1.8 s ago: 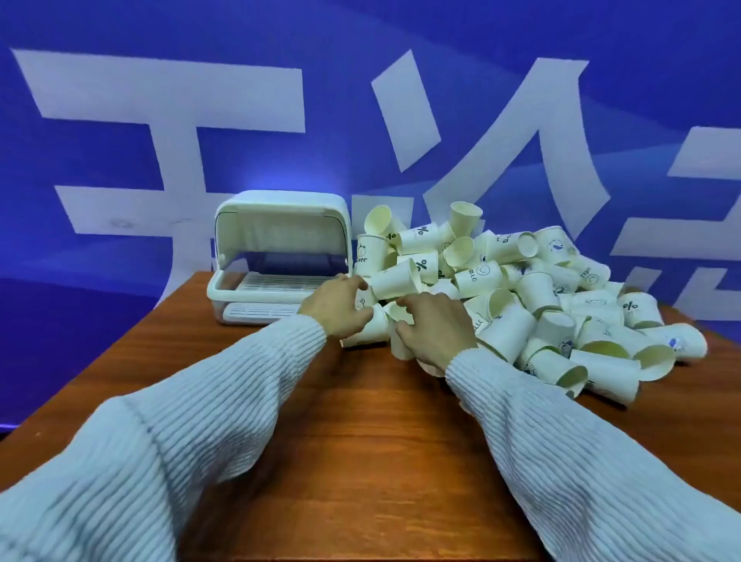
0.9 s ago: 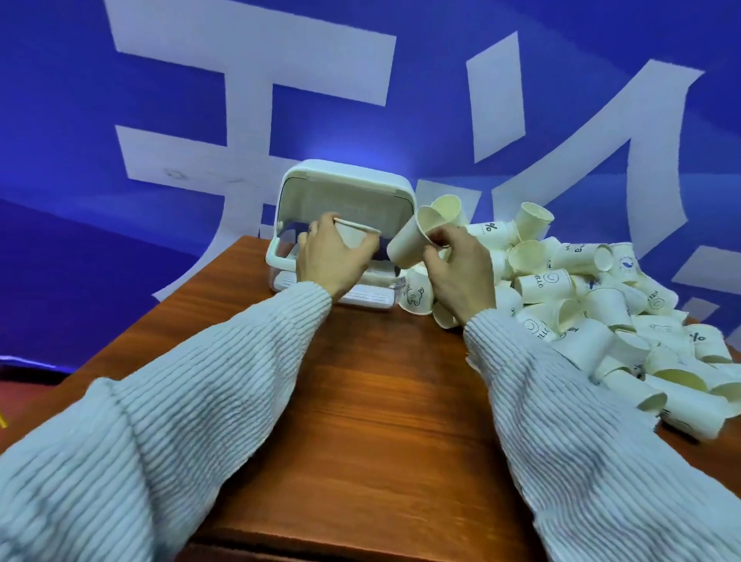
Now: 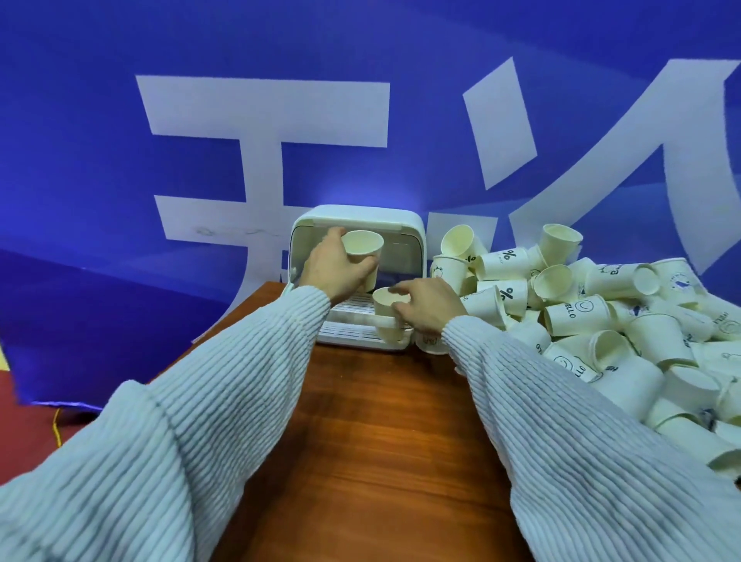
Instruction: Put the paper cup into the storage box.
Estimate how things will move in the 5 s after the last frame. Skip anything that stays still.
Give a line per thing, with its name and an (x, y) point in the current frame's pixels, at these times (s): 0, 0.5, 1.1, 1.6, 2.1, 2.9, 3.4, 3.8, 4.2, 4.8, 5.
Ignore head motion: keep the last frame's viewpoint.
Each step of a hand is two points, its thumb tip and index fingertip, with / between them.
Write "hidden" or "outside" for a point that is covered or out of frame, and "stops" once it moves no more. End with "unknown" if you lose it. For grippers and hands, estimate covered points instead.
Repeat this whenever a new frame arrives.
white paper cup: (362, 255) (393, 282) (388, 288) (385, 292) (405, 299) (394, 299) (394, 299) hidden hidden hidden hidden
white paper cup: (484, 307) (484, 307) (484, 307) (471, 309) (480, 304) (543, 296) (423, 255) (388, 290) (389, 300) hidden hidden
white paper cup: hidden hidden (503, 358) (503, 358) (503, 358) (518, 340) (368, 249) (338, 250) (386, 254) (393, 298) (393, 298)
left hand: (374, 258)/(346, 232) (404, 284)/(381, 262) (420, 299)/(407, 279) (387, 302)/(384, 290) (407, 303)/(402, 290) (524, 362)/(494, 323) (379, 256)/(345, 233) (345, 246)/(317, 223) (392, 254)/(385, 226) (477, 326)/(465, 290) (531, 401)/(544, 362)
right hand: (399, 301)/(390, 290) (444, 301)/(436, 300) (501, 312)/(499, 296) (493, 311)/(496, 286) (504, 299)/(501, 288) (577, 299)/(572, 294) (447, 261)/(442, 256) (403, 288)/(391, 288) (425, 276)/(414, 273) (523, 310)/(511, 303) (573, 353)/(562, 351)

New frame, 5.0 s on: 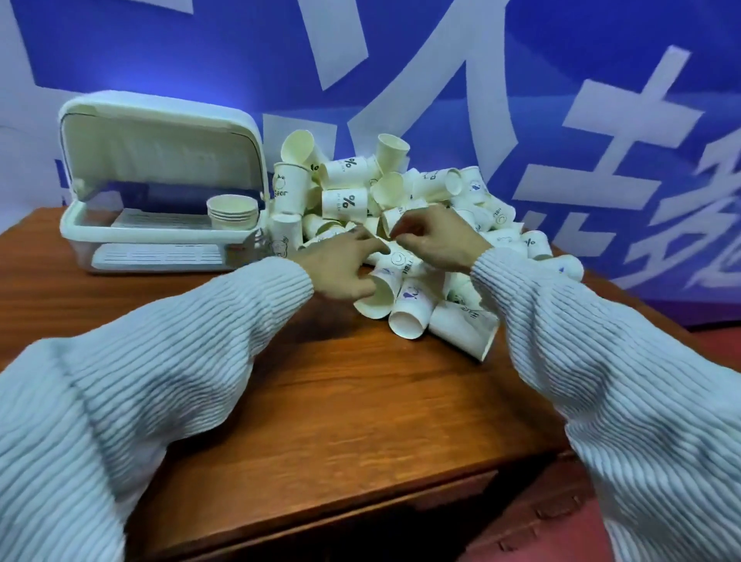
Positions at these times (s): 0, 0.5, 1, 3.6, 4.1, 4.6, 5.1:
white paper cup with smiley print: (379, 291) (368, 282) (354, 266) (230, 197) hidden hidden hidden
white paper cup: hidden (432, 273) (431, 258) hidden hidden hidden hidden
white paper cup with blue logo: (412, 308) (412, 308) (412, 308) (376, 304) (366, 253) (131, 115) (85, 124)
white paper cup with black lettering: (464, 328) (464, 328) (464, 328) (464, 328) (426, 289) (254, 147) (207, 145)
left hand: (372, 285)/(381, 253) (355, 258)/(368, 252) (337, 244)/(349, 238) (397, 275)/(371, 245) (375, 256)/(352, 216) (182, 135)/(109, 86) (151, 149)/(80, 104)
right hand: (402, 239)/(394, 240) (439, 250)/(437, 222) (449, 263)/(419, 233) (421, 271)/(429, 265) (420, 312)/(423, 262) (284, 179)/(271, 139) (231, 185)/(208, 177)

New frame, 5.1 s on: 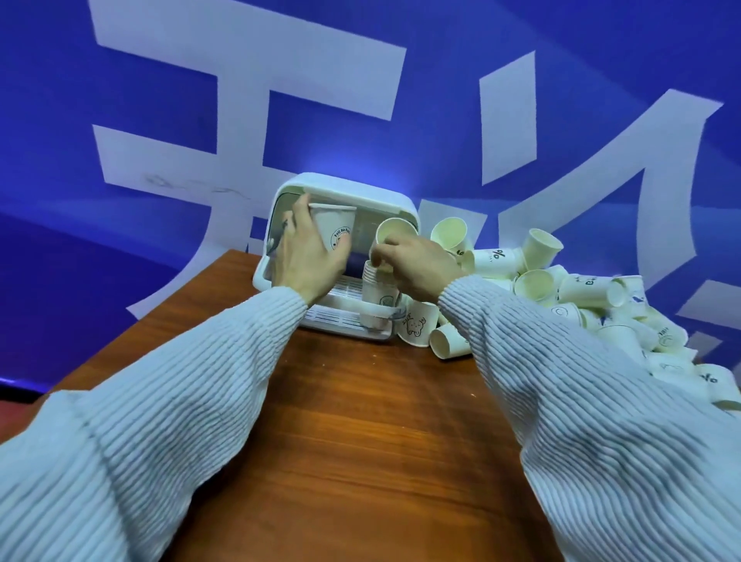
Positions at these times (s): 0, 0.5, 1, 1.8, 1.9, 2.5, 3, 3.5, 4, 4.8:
white paper cup with blue logo: (332, 227) (348, 229) (374, 210) (400, 257) (397, 267) hidden hidden hidden hidden hidden
white paper cup with black lettering: (394, 238) (382, 261) (392, 269) hidden hidden hidden hidden hidden hidden hidden
white paper cup with cartoon and lettering: (436, 270) (436, 270) (436, 270) (436, 270) (436, 270) (447, 262) (428, 266) (403, 264) (363, 235) (346, 220)
white paper cup with cartoon print: (450, 341) (450, 341) (450, 341) (450, 341) (450, 341) (450, 341) (450, 341) (457, 347) (457, 256) (385, 255)
left hand: (347, 234)/(307, 194) (362, 236)/(324, 195) (388, 224)/(353, 183) (410, 269)/(389, 241) (413, 278)/(387, 257) (427, 279)/(407, 240) (443, 284)/(417, 215) (424, 278)/(389, 214) (386, 223)/(343, 200) (365, 211)/(324, 186)
right hand: (395, 268)/(378, 258) (403, 263)/(380, 250) (421, 262)/(412, 233) (470, 286)/(465, 262) (473, 285)/(466, 264) (467, 247)/(465, 251) (473, 311)/(480, 316) (467, 343)/(482, 343) (484, 256)/(489, 260) (390, 258)/(383, 255)

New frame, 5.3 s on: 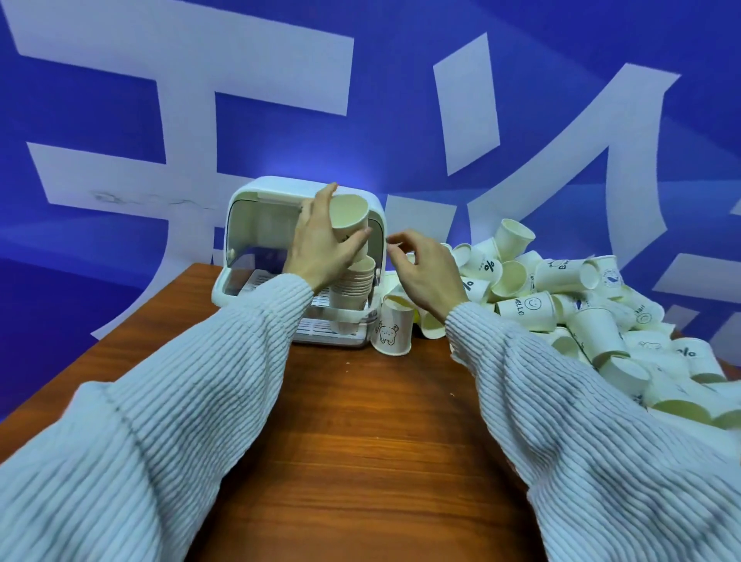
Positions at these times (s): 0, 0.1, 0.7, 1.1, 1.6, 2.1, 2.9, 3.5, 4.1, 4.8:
white paper cup with cartoon and lettering: (348, 222) (361, 241) (351, 254) (345, 263) (345, 263) (345, 263) (345, 263) hidden hidden hidden
white paper cup with animal drawing: (393, 326) (393, 326) (393, 326) (398, 332) (399, 344) (400, 338) (295, 217) (301, 207) (351, 260) (353, 263)
white paper cup with percent sign: (460, 291) (460, 291) (460, 291) (416, 288) (424, 309) (438, 328) (365, 214) (335, 258) hidden hidden
left hand: (368, 229)/(337, 187) (377, 253)/(353, 218) (396, 322)/(383, 296) (402, 318)/(381, 296) (412, 334)/(393, 304) (415, 347)/(416, 293) (314, 233)/(259, 182) (323, 217)/(275, 195) (372, 265)/(343, 249) (548, 390)/(537, 339)
right hand: (392, 244)/(388, 243) (405, 246)/(401, 243) (412, 299)/(415, 280) (410, 288)/(421, 264) (419, 286)/(431, 274) (436, 328)/(426, 289) (351, 222)/(376, 207) (331, 286)/(344, 263) (398, 272)/(417, 231) (632, 367)/(622, 354)

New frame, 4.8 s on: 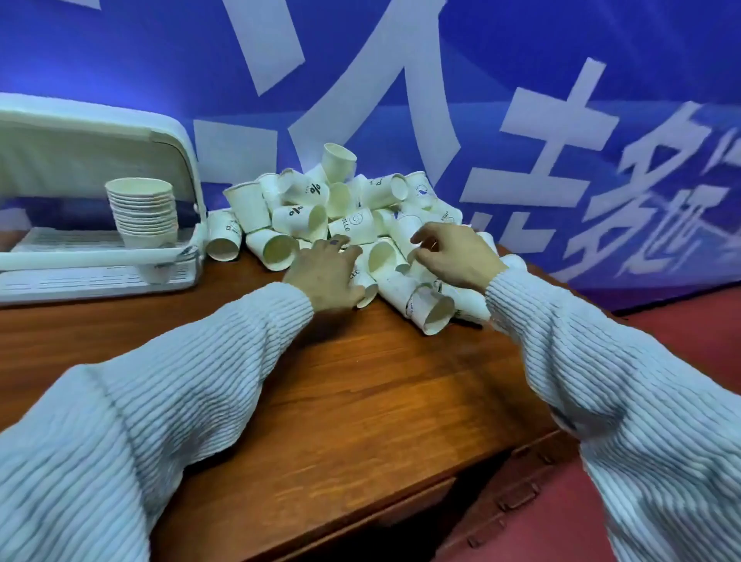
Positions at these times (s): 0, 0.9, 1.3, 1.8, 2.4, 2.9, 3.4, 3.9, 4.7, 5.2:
white paper cup: (361, 284) (330, 256) (195, 167) outside (59, 111) (137, 182) (134, 181) (134, 181) (134, 181) hidden
white paper cup with blue logo: (426, 308) (440, 266) (289, 194) (116, 133) (122, 182) hidden hidden hidden hidden hidden
white paper cup with blue print: hidden hidden (394, 297) (394, 297) (394, 297) (394, 297) (394, 297) (406, 303) (284, 174) outside
white paper cup: (467, 304) (467, 304) (467, 304) (467, 304) (467, 304) (467, 304) (467, 304) (462, 301) (347, 199) (143, 127)
left hand: (364, 286)/(354, 246) (315, 237)/(319, 213) (169, 149)/(175, 131) outside (26, 103)/(26, 75) (144, 199)/(161, 188) (343, 262)/(343, 241) (375, 316)/(417, 278) (299, 204)/(273, 159) (46, 149)/outside
right hand: (416, 250)/(413, 243) (430, 265)/(444, 237) (283, 192)/(310, 171) (117, 146)/(121, 93) (117, 187)/(130, 114) (203, 193)/(217, 131) (387, 222)/(380, 199) (466, 319)/(463, 281) (347, 224)/(364, 179) (142, 151)/(162, 88)

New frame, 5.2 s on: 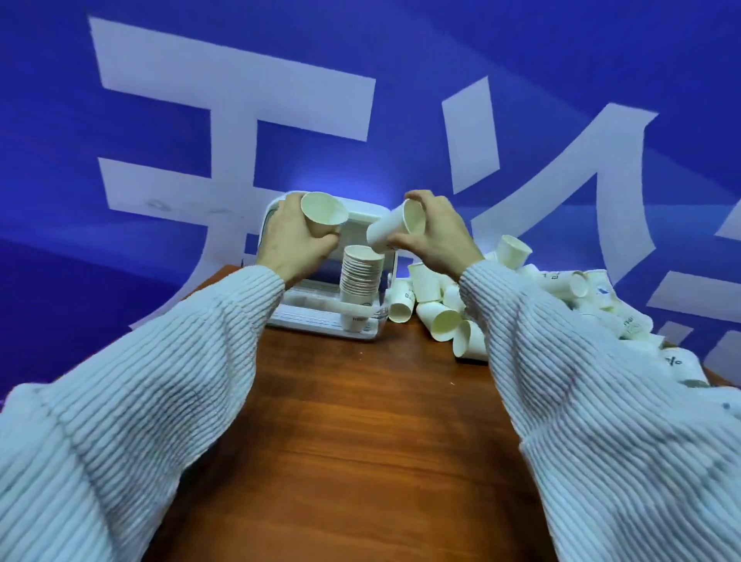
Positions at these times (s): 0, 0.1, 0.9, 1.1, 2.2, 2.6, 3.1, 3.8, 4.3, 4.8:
white paper cup with blue print: (323, 214) (306, 211) (338, 196) (367, 214) (362, 251) (362, 251) (362, 251) hidden hidden hidden
white paper cup: (396, 226) (380, 222) (364, 252) hidden hidden hidden hidden hidden hidden hidden
white paper cup with percent sign: (472, 302) (472, 302) (472, 302) (472, 302) (472, 302) (467, 305) (349, 176) (358, 208) (361, 247) hidden
white paper cup with line drawing: (470, 341) (470, 341) (470, 341) (470, 341) (470, 341) (486, 332) (422, 228) (364, 261) hidden hidden
stack of nested paper cups: (360, 285) (360, 285) (360, 285) (360, 285) (360, 285) (360, 285) (360, 285) (360, 285) (359, 277) (365, 255)
left hand: (338, 236)/(316, 207) (323, 232)/(299, 206) (358, 211)/(322, 180) (380, 229)/(356, 193) (483, 339)/(462, 326) (479, 326)/(473, 334) (329, 179)/(327, 184) (338, 198)/(340, 196) (366, 267)/(372, 246) (374, 261)/(353, 233)
right hand: (387, 241)/(408, 199) (374, 234)/(388, 189) (362, 257)/(380, 214) (383, 260)/(400, 219) (558, 353)/(549, 343) (476, 351)/(494, 298) (421, 241)/(446, 199) (346, 273)/(361, 242) (355, 282)/(374, 241) (365, 272)/(389, 242)

